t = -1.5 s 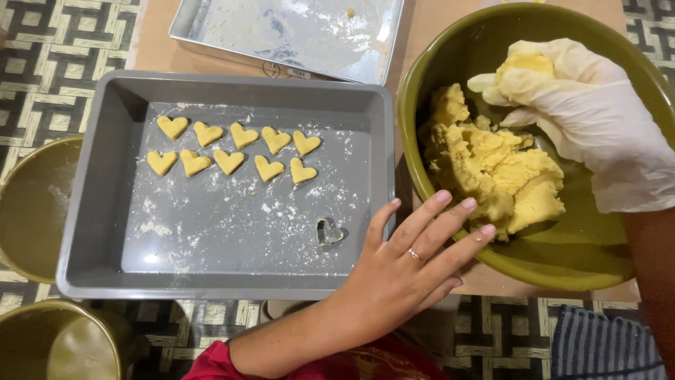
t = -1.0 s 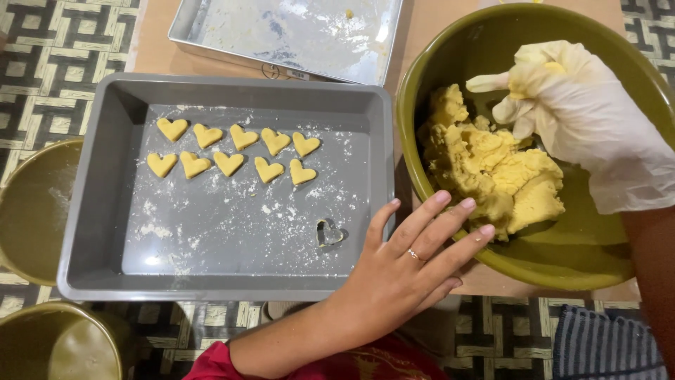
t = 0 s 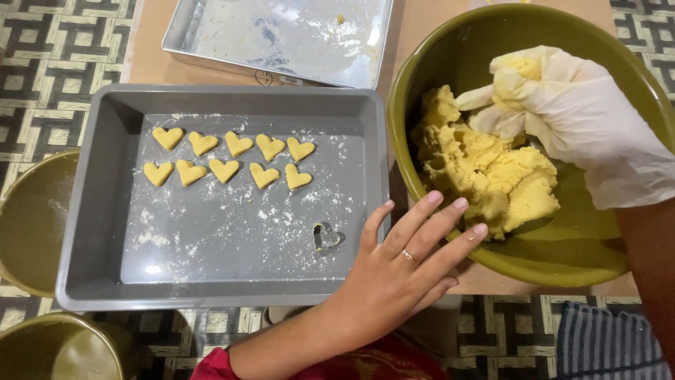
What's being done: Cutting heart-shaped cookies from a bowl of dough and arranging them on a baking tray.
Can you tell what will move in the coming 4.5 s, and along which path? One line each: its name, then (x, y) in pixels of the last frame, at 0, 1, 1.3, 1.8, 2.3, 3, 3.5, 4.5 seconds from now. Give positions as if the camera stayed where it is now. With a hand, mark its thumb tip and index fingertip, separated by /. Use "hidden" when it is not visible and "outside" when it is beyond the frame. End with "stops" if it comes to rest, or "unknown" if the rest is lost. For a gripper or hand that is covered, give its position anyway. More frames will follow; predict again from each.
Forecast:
small lump of yellow dough: (519, 78) (512, 81) (527, 70) (521, 81) (526, 71) (533, 70) (539, 74) (526, 84)
right hand: (507, 83)/(499, 70) (504, 84)/(490, 73) (503, 96)/(505, 65) (496, 110)/(494, 80) (508, 92)/(509, 55) (512, 86)/(514, 55) (517, 81)/(508, 68) (540, 55)/(528, 53)

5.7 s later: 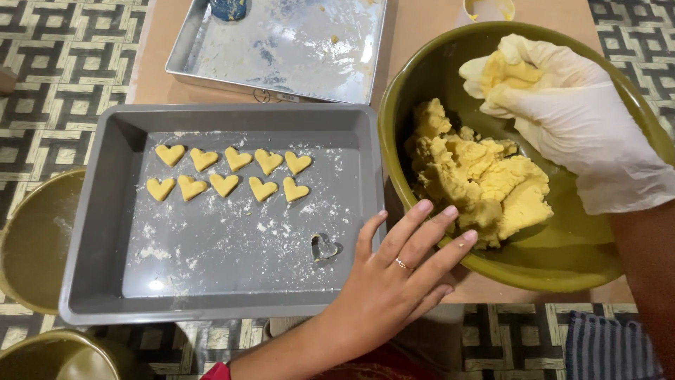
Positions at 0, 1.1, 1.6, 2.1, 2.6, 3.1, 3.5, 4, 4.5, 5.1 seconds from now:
small lump of yellow dough: (508, 74) (483, 135) (504, 114) (524, 114) (632, 118) (611, 145) (586, 166) (590, 142) (578, 173) (603, 169)
left hand: (449, 286)/(469, 232) (448, 285)/(468, 233) (447, 291)/(467, 238) (445, 297)/(465, 242) (440, 292)/(461, 239) (441, 283)/(455, 228) stops
right hand: (496, 91)/(490, 56) (477, 107)/(457, 116) (480, 115)/(469, 118) (518, 71)/(503, 109) (630, 75)/(593, 67) (582, 167)/(621, 91) (575, 167)/(579, 148) (552, 181)/(573, 112) (588, 168)/(580, 167) (573, 171)/(586, 165)

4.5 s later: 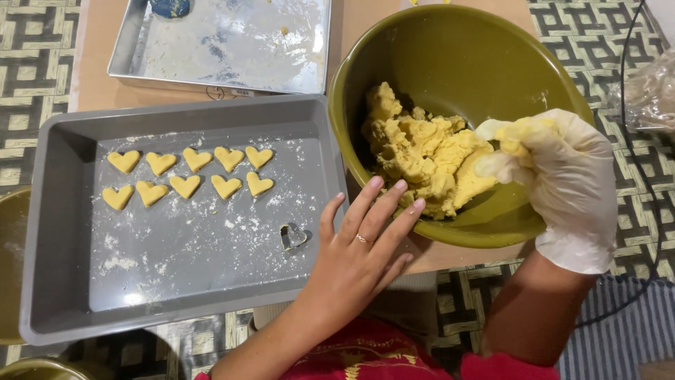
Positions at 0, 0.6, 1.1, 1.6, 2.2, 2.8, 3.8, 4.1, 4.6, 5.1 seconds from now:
small lump of yellow dough: (519, 137) (540, 133) (524, 125) (526, 119) (528, 137) (545, 124) (534, 104) (475, 38) (450, 50) (456, 59)
right hand: (527, 132)/(520, 132) (515, 137)/(526, 130) (527, 135)/(522, 109) (555, 123)/(536, 96) (560, 127)/(530, 133) (530, 123)/(526, 116) (518, 125)/(520, 96) (462, 67)/(444, 34) (439, 82)/(434, 37) (440, 76)/(435, 49)

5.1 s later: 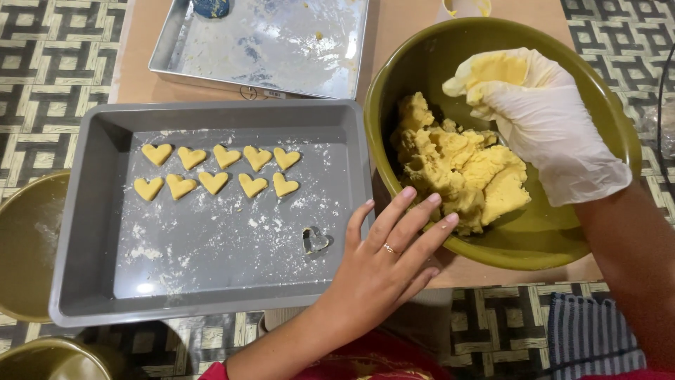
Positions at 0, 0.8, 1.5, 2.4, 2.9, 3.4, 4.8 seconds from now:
small lump of yellow dough: (496, 74) (488, 71) (495, 84) (485, 85) (534, 79) (531, 90) (537, 92)
right hand: (477, 90)/(474, 63) (558, 42)/(510, 35) (482, 91)/(488, 62) (497, 75)/(484, 63) (574, 28)/(529, 60) (523, 59)/(529, 74) (550, 42)/(541, 56)

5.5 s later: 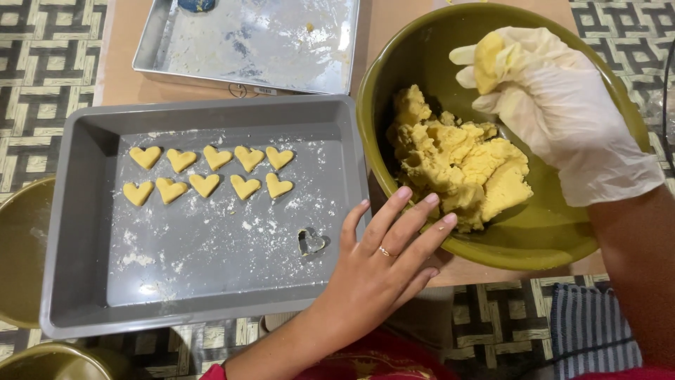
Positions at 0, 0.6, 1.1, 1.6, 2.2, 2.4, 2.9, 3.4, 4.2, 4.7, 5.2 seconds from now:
small lump of yellow dough: (488, 61) (540, 71) (507, 50) (547, 77) (525, 52) (572, 53) (549, 78) (523, 58) (533, 61) (532, 44) (532, 46)
right hand: (494, 61)/(491, 57) (537, 33)/(542, 35) (511, 51)/(508, 54) (534, 39)/(539, 31) (524, 62)/(533, 25) (563, 36)/(558, 29) (524, 51)/(560, 58) (526, 43)/(518, 18) (546, 35)/(510, 34) (539, 31)/(516, 24) (512, 51)/(510, 15)

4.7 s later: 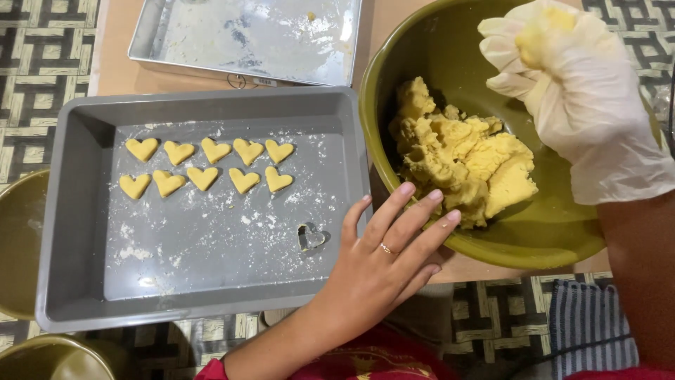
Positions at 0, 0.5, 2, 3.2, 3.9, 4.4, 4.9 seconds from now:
small lump of yellow dough: (540, 37) (540, 38) (533, 43) (511, 85) (519, 45) (526, 42) (521, 44)
right hand: (547, 23)/(524, 15) (519, 44)/(518, 5) (526, 51)/(531, 14) (501, 80)/(484, 69) (506, 66)/(507, 27) (498, 78)/(497, 38) (496, 63)/(502, 24)

